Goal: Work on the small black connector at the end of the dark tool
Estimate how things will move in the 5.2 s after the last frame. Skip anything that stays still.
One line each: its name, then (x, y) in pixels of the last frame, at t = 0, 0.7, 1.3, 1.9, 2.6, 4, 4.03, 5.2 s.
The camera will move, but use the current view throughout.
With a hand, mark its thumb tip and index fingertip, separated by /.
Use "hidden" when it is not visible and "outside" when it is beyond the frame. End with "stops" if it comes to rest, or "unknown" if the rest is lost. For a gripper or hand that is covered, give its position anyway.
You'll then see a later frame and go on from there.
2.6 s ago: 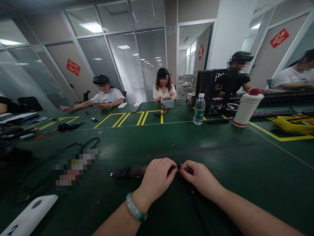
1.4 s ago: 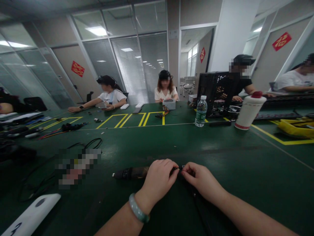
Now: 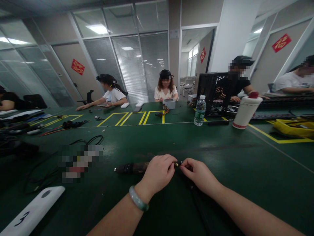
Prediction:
left hand: (174, 164)/(179, 161) (175, 166)/(177, 164) (175, 166)/(177, 164) (176, 166)/(176, 165) (176, 166)/(178, 165) (175, 166)/(177, 165) (175, 166)/(176, 165) (175, 169)/(174, 167)

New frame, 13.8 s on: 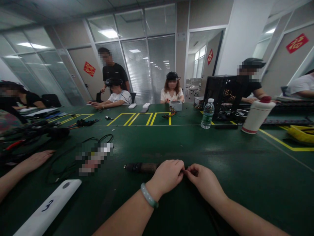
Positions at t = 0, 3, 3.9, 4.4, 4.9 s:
dark electric screwdriver with cord: (157, 168) hidden (167, 161) (166, 164) (160, 167)
left hand: (182, 174)/(184, 172) (189, 179)/(194, 163) (184, 170)/(183, 154) (183, 172)/(183, 159) (182, 171)/(183, 159)

